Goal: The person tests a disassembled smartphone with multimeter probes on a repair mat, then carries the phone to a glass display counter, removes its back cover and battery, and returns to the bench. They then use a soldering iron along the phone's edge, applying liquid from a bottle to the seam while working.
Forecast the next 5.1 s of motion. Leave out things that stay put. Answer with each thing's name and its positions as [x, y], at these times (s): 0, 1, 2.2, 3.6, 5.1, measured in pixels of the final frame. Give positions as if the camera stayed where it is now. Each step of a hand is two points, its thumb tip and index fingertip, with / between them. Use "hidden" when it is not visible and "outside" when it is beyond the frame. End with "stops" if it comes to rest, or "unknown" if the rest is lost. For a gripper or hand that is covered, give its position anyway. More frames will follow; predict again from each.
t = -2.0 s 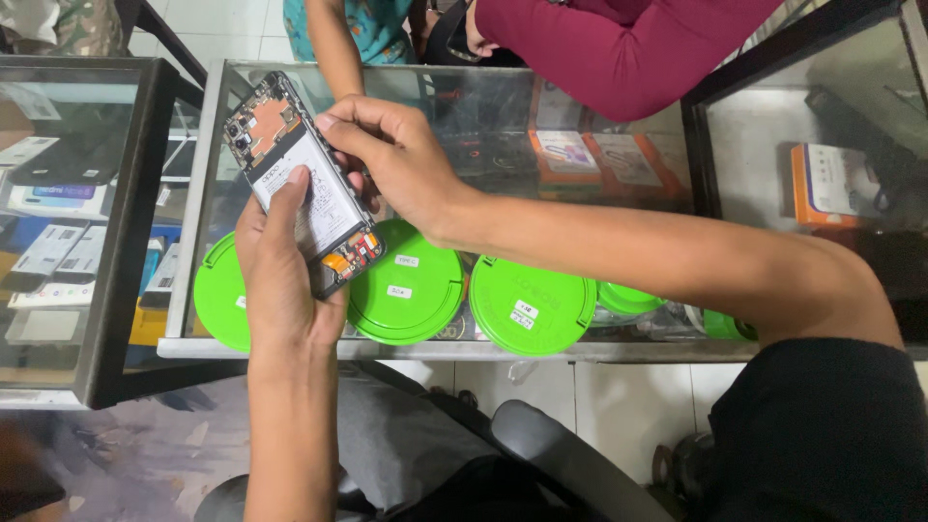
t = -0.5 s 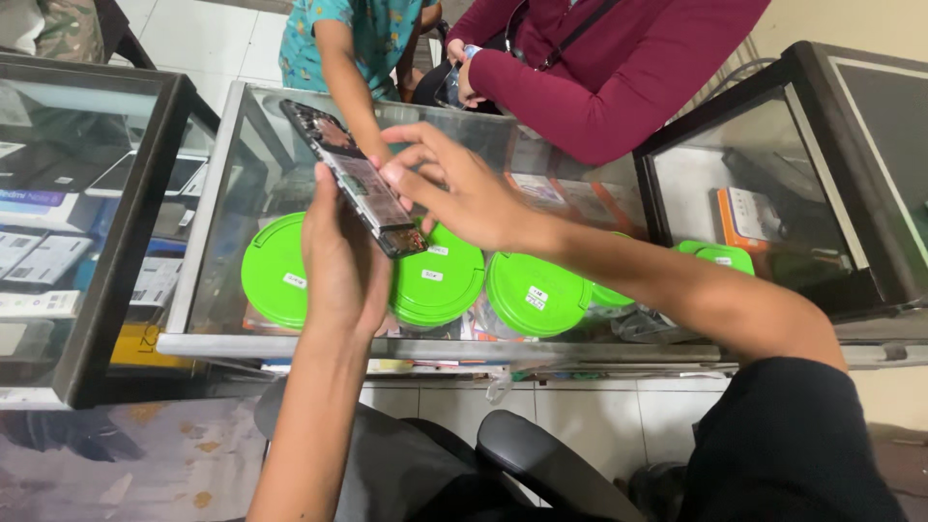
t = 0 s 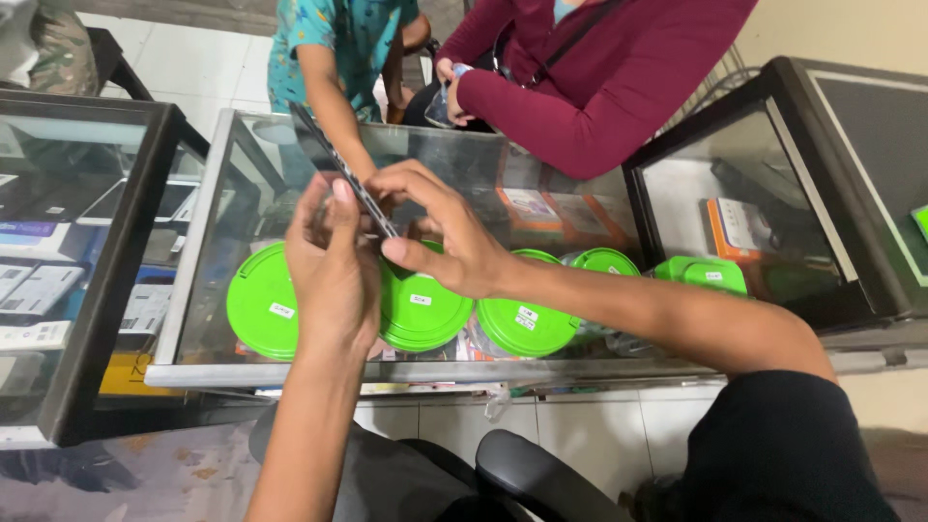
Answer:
smartphone with exposed battery and circuitry: [345, 174] [351, 190] [347, 191] [340, 193] [339, 191]
left hand: [338, 195]/[336, 174] [368, 220]/[296, 166] [367, 217]/[302, 169] [368, 210]/[310, 167] [361, 200]/[312, 163]
right hand: [388, 249]/[371, 194] [392, 238]/[404, 152] [364, 273]/[399, 149] [366, 281]/[368, 168] [375, 272]/[374, 187]

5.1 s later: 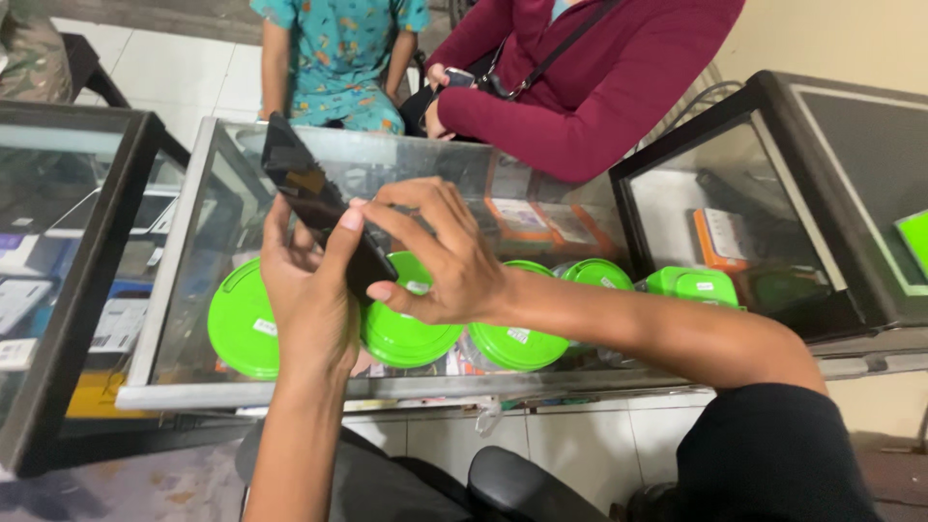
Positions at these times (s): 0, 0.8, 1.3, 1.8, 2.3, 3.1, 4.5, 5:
smartphone with exposed battery and circuitry: [328, 206] [326, 201] [321, 204] [321, 205] [345, 197] [340, 180] [355, 228] [361, 230]
left hand: [351, 216]/[300, 177] [333, 211]/[319, 193] [281, 221]/[333, 171] [282, 217]/[335, 169] [369, 219]/[318, 166] [361, 210]/[297, 166] [381, 214]/[335, 206] [386, 216]/[343, 210]
right hand: [366, 291]/[365, 203] [363, 311]/[355, 215] [371, 262]/[362, 218] [400, 186]/[381, 156] [393, 194]/[372, 178] [387, 190]/[369, 184] [390, 161]/[399, 193] [381, 177]/[381, 201]

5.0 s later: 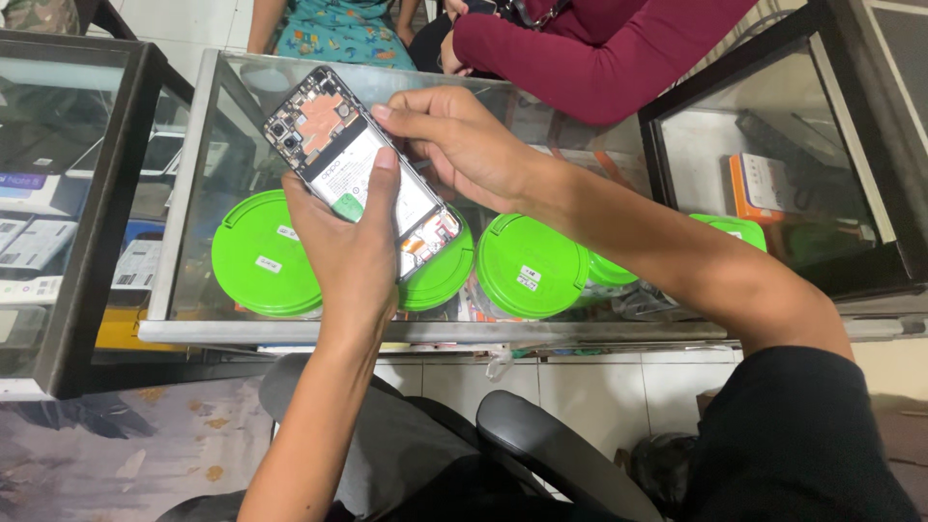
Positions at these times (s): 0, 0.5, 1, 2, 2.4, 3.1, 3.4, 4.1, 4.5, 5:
smartphone with exposed battery and circuitry: [362, 171] [357, 172] [353, 172] [363, 130] [364, 149] [360, 163] [361, 167] [357, 168] [357, 171] [363, 166]
left hand: [388, 156]/[343, 149] [380, 153]/[334, 144] [376, 158]/[331, 149] [356, 153]/[334, 131] [348, 163]/[339, 137] [334, 165]/[350, 144] [335, 166]/[354, 147] [331, 169]/[349, 146] [329, 168]/[345, 147] [339, 169]/[349, 144]
right hand: [383, 113]/[384, 140] [373, 113]/[384, 141] [387, 113]/[369, 137] [400, 105]/[378, 112] [406, 99]/[380, 110] [395, 109]/[379, 134] [394, 107]/[377, 134] [388, 106]/[376, 132] [386, 107]/[371, 129] [392, 103]/[374, 122]

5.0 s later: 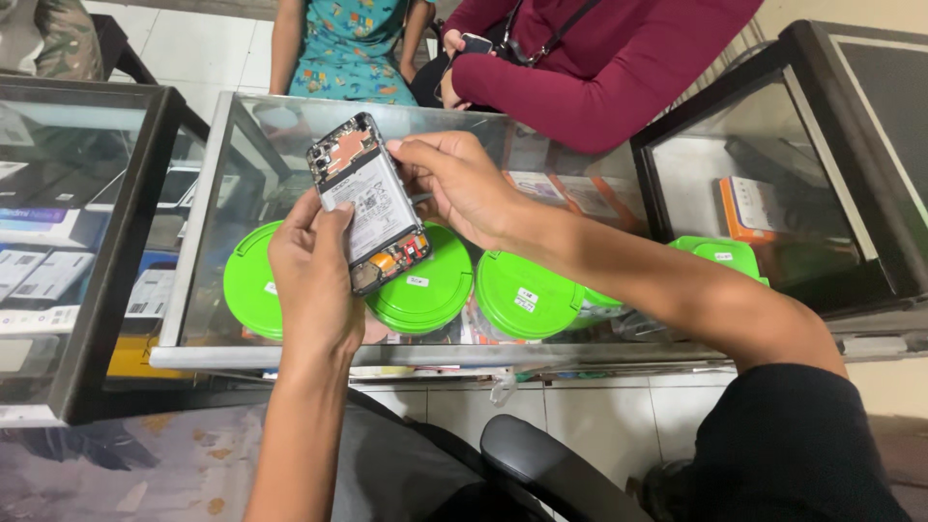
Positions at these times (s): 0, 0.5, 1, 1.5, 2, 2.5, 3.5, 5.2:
smartphone with exposed battery and circuitry: [368, 202] [373, 206] [359, 199] [350, 198] [362, 193] [491, 471] outside outside
left hand: [346, 205]/[355, 182] [350, 209]/[356, 183] [344, 208]/[332, 171] [336, 211]/[303, 167] [334, 214]/[301, 163] outside/[463, 414] outside outside
right hand: [395, 144]/[378, 161] [402, 149]/[385, 167] [398, 160]/[371, 174] [392, 167]/[368, 183] [405, 216]/[380, 153] outside/[519, 406] outside unknown

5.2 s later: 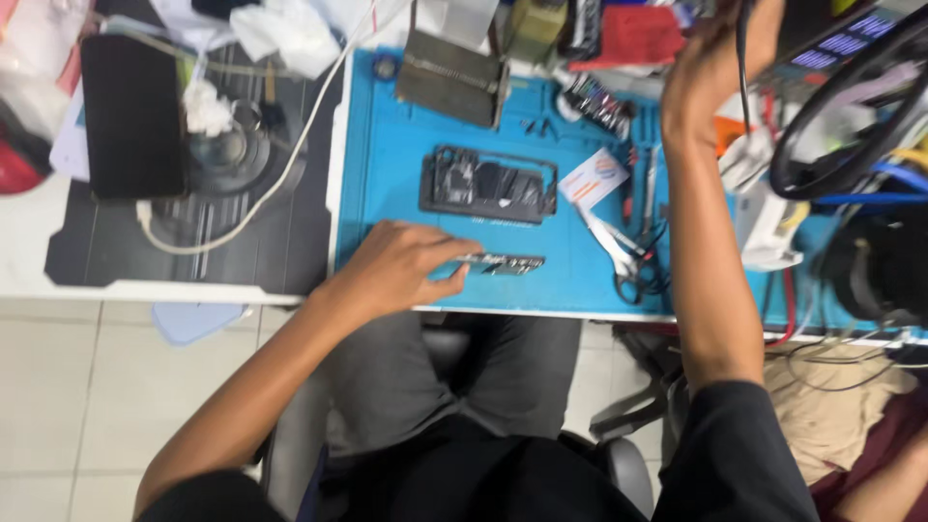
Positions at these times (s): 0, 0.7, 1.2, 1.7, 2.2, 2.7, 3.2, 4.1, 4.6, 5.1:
smartphone with exposed battery and circuitry: [471, 262] [507, 266] stops
green-handled soldering iron: hidden [590, 322] [598, 339] [591, 346] [591, 343] [592, 346] [592, 346] [593, 343] [589, 349] [588, 354]
left hand: [466, 266]/[476, 248] [506, 279]/[512, 258] [507, 278]/[519, 261] [508, 279]/[519, 262] [507, 279]/[519, 263] [497, 283]/[517, 276] stops

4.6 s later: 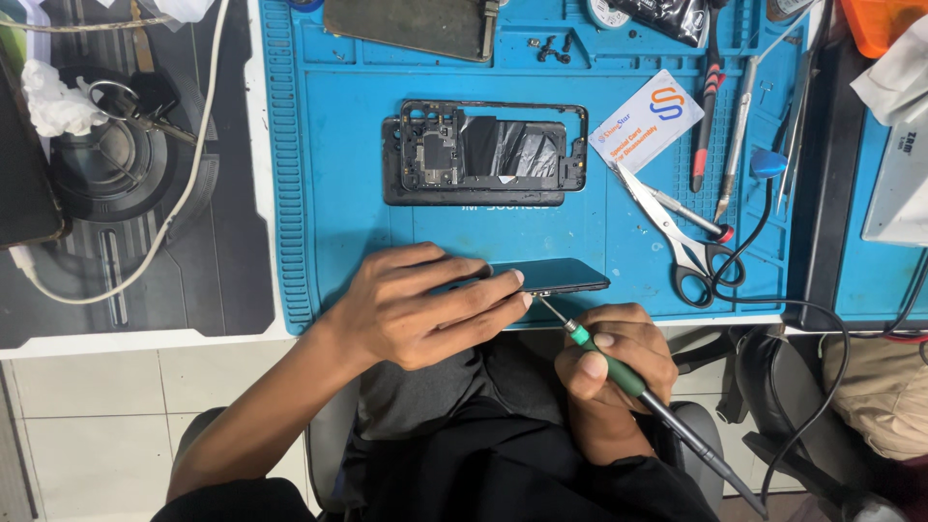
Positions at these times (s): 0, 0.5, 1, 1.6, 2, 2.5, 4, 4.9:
green-handled soldering iron: [628, 381] [627, 386] [623, 385] [627, 380] [629, 381] [628, 381] [600, 384] [605, 387]
left hand: [494, 304]/[523, 295] [498, 303]/[523, 296] [496, 304]/[524, 297] [494, 304]/[522, 297] [496, 304]/[524, 297] [497, 305]/[525, 298] [511, 302]/[516, 289] [516, 305]/[518, 293]
right hand: [590, 351]/[614, 334] [592, 359]/[618, 343] [588, 356]/[613, 341] [592, 352]/[611, 336] [595, 357]/[615, 339] [594, 354]/[613, 338] [556, 339]/[587, 338] [560, 342]/[592, 343]

